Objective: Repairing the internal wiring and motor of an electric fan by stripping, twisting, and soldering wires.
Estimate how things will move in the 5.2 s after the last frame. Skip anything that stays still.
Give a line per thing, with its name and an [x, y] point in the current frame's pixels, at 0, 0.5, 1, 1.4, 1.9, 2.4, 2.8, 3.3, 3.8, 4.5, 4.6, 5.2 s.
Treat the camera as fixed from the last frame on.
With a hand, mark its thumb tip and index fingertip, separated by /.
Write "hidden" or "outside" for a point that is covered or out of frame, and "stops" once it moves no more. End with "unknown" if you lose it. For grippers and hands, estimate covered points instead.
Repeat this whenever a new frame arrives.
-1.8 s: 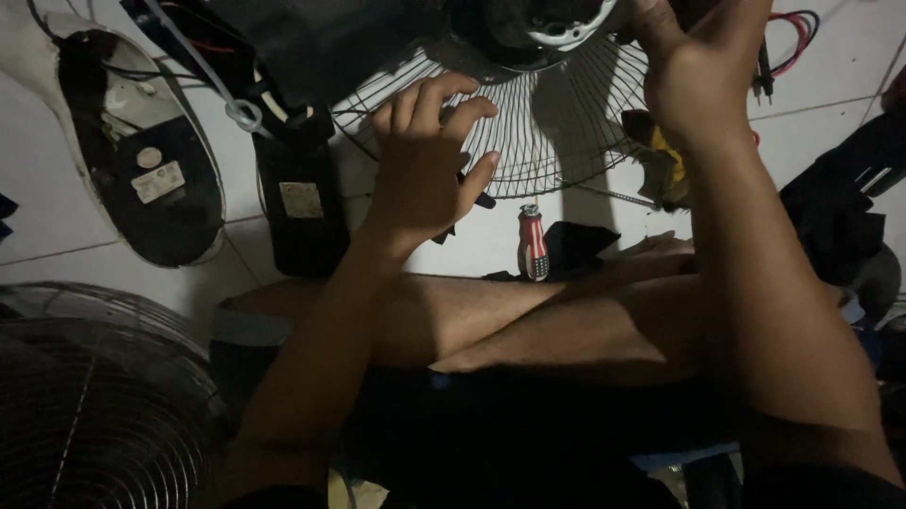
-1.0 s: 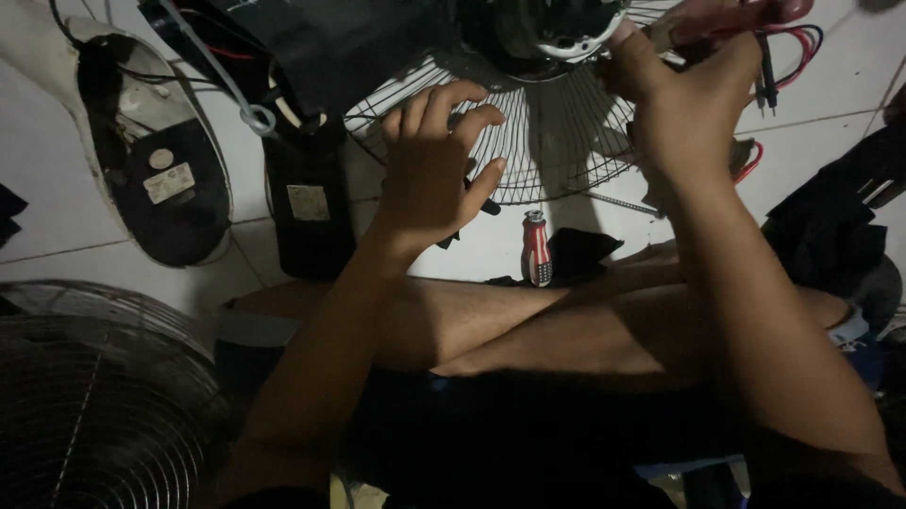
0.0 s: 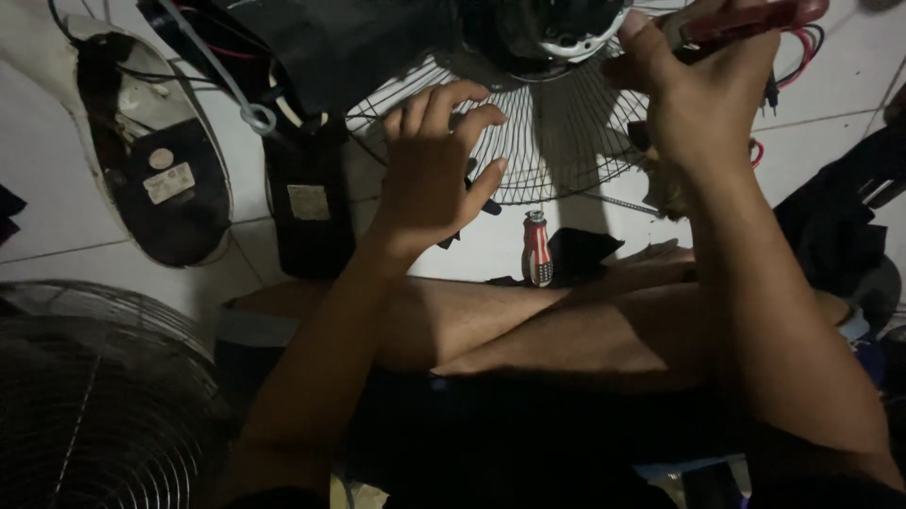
red-handled knife: [701, 28] [697, 22] [698, 21] [698, 22] [701, 16] [701, 20] [699, 30] [696, 54] [680, 59] [692, 51] [692, 51] [743, 34]
right hand: [644, 19]/[700, 16] [634, 14]/[684, 22] [634, 16]/[696, 11] [636, 17]/[698, 14] [635, 18]/[706, 16] [636, 15]/outside [624, 35]/[666, 21] [616, 72]/[675, 32] [622, 84]/[668, 35] [622, 80]/[668, 30] [625, 83]/[670, 32] [676, 32]/[741, 31]

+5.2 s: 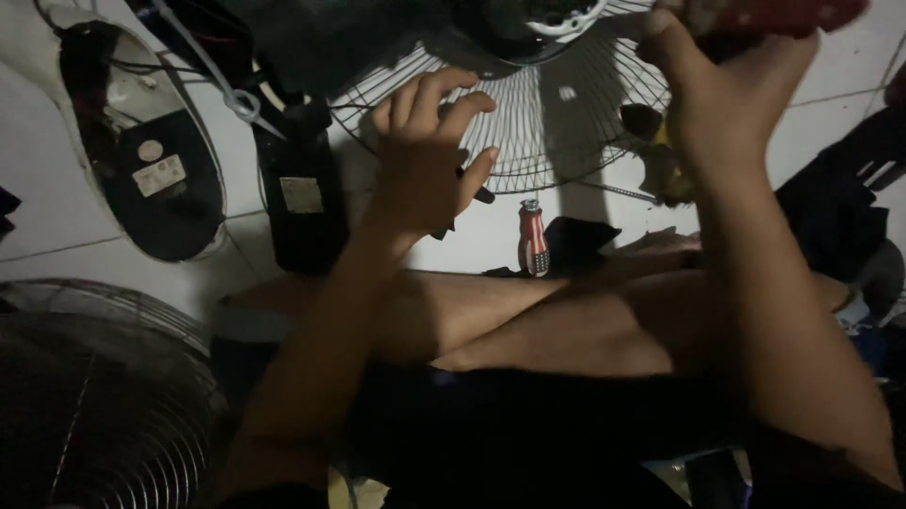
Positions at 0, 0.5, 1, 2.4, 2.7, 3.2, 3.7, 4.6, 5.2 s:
red-handled knife: [729, 14] [717, 13] [727, 13] [702, 18] [698, 25] [632, 109] [575, 150] [636, 134] [645, 63]
black cloth rag: [474, 192] [477, 192] [478, 192] [478, 195] [479, 195] [449, 185] [480, 173] [514, 158] [548, 153]
left hand: [492, 153]/[491, 106] [493, 153]/[495, 108] [493, 155]/[495, 109] [491, 155]/[493, 111] [494, 157]/[496, 113] [453, 196]/[450, 146] [458, 157]/[448, 132] [432, 126]/[451, 108] [512, 154]/[511, 123]
right hand: [662, 14]/[727, 10] [659, 5]/[721, 9] [670, 2]/outside [644, 18]/[681, 32] [643, 19]/[689, 11] [638, 161]/[630, 116] [579, 190]/[571, 179] [607, 194]/[629, 179] [585, 83]/[616, 90]

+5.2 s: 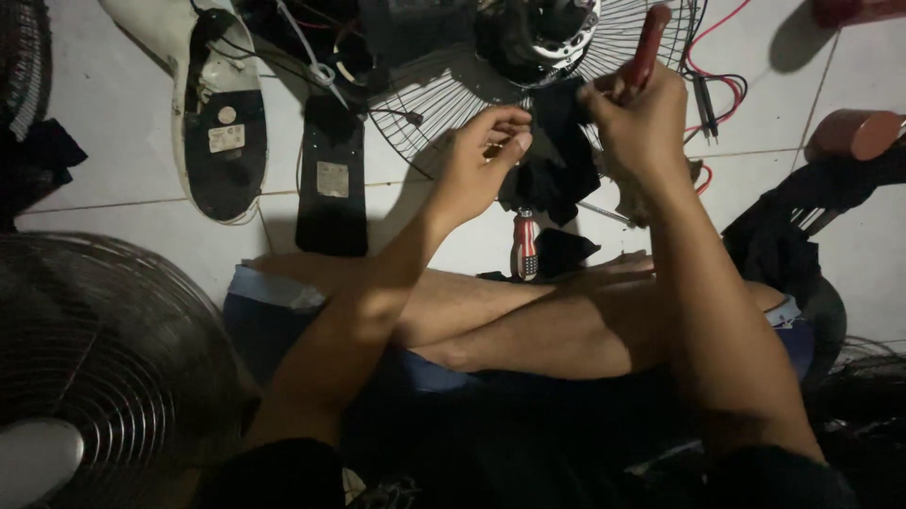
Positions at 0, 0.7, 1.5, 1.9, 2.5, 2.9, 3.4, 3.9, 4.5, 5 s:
red-handled knife: [634, 78] [666, 51] [658, 46] [650, 51] [672, 39] [665, 63] [704, 64] [615, 104] [637, 92] [646, 92]
black cloth rag: [555, 148] [569, 137] [573, 131] [571, 135] [574, 132] [577, 142] [576, 141] [563, 158] [566, 162] [568, 164]
left hand: [526, 146]/[527, 120] [557, 158]/[551, 95] [548, 152]/[542, 90] [546, 153]/[543, 87] [545, 151]/[547, 93] [555, 172]/[561, 108] [559, 166]/[559, 103] [547, 148]/[524, 146] [553, 155]/[553, 97] [561, 140]/[564, 108]
right hand: [587, 94]/[612, 98] [668, 33]/[665, 26] [654, 29]/[649, 34] [659, 30]/[646, 35] [665, 24]/[667, 22] [642, 43]/[655, 39] [672, 64]/[682, 48] [581, 126]/[592, 133] [569, 129]/[617, 121] [581, 123]/[625, 111]

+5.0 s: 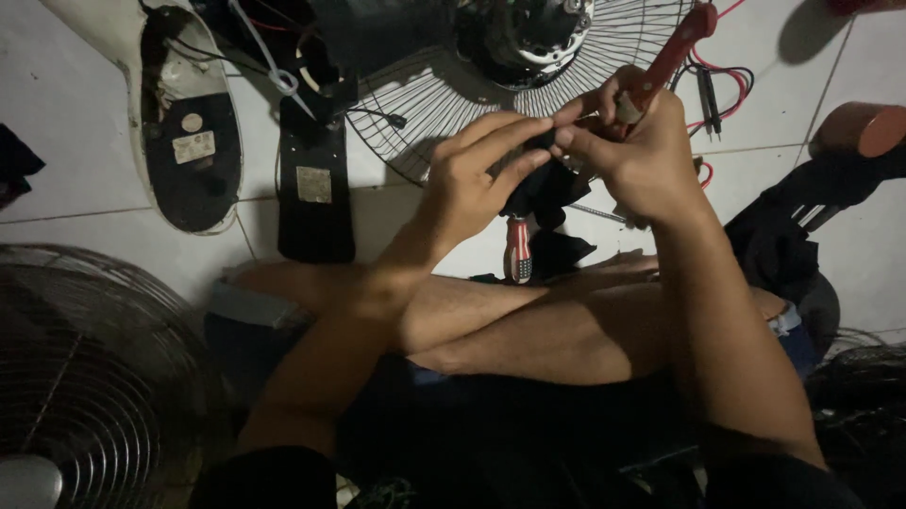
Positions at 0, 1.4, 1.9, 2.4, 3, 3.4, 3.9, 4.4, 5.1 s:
red-handled knife: [633, 107] [629, 155] [598, 138] [591, 149] [633, 141] [659, 135] [692, 129] [688, 108] [675, 119]
black cloth rag: [549, 181] [546, 180] [542, 176] [538, 172] [535, 178] [531, 182] [556, 163] [551, 160] [547, 167]
left hand: [543, 156]/[546, 123] [526, 156]/[509, 137] [525, 157]/[529, 105] [512, 151]/[536, 116] [524, 142]/[527, 117] [523, 147]/[516, 117] [533, 173]/[532, 127] stops
right hand: [564, 136]/[610, 128] [599, 135]/[628, 90] [577, 138]/[584, 119] [562, 147]/[557, 96] [551, 146]/[554, 130] [535, 158]/[544, 129] [580, 90]/[578, 80] [580, 93]/[562, 74] [565, 94]/[565, 90]

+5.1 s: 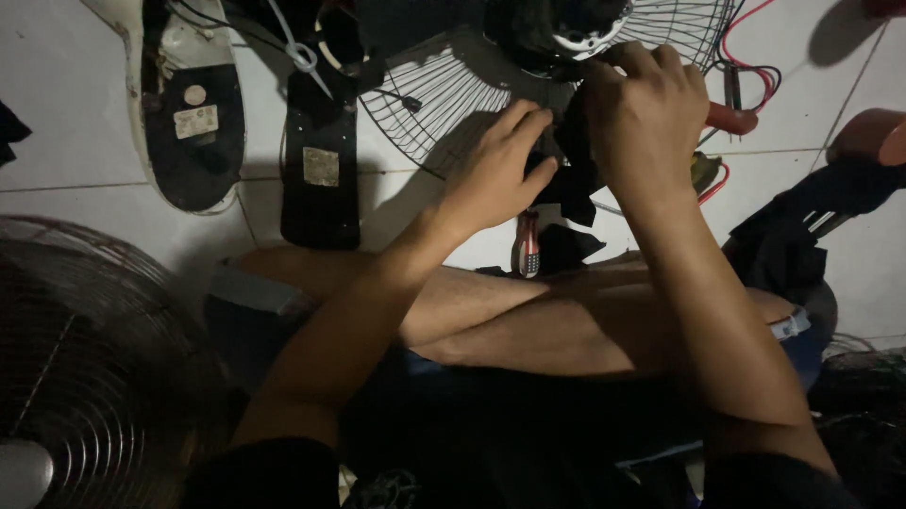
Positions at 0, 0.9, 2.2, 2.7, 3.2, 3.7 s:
red-handled knife: [718, 117] [683, 133] [783, 148] [735, 143] [691, 139] [798, 85]
black cloth rag: [573, 158] [563, 182] [581, 155] [581, 171] [566, 172] [568, 179]
left hand: [549, 163]/[554, 116] [539, 169]/[545, 125] [559, 158]/[564, 123] [582, 166]/[582, 140] [548, 131]/[556, 107] [545, 170]/[561, 136]
right hand: [601, 81]/[601, 77] [574, 96]/[572, 80] [646, 111]/[641, 87] [610, 161]/[605, 136] [700, 104]/[725, 75] [805, 130]/outside

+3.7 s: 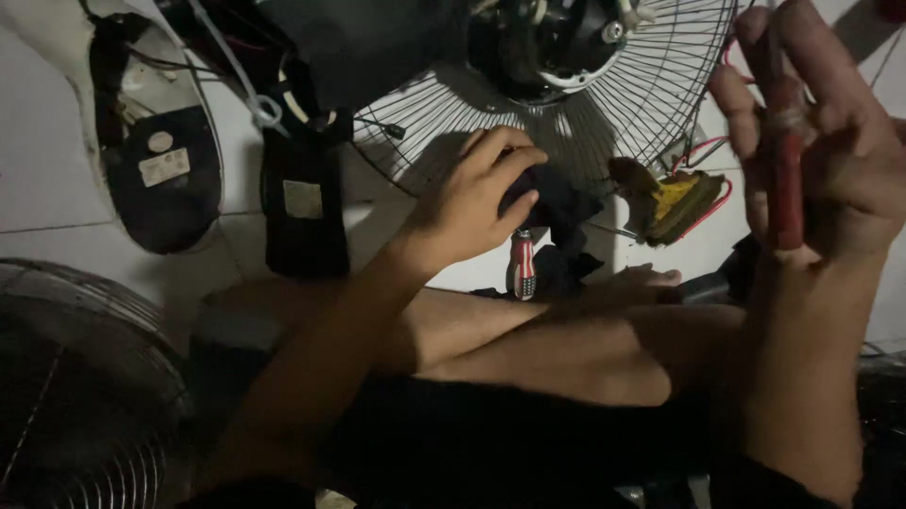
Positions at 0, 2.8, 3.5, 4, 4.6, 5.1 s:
red-handled knife: [783, 120] hidden [706, 84] [704, 82] [680, 58] outside
black cloth rag: [555, 201] [507, 168] [507, 168] [507, 168] [454, 122] [474, 232]
left hand: [529, 195]/[545, 162] [451, 128]/[341, 109] [416, 68]/[332, 21] [430, 50]/outside [473, 156]/[456, 131] [347, 356]/[318, 312]

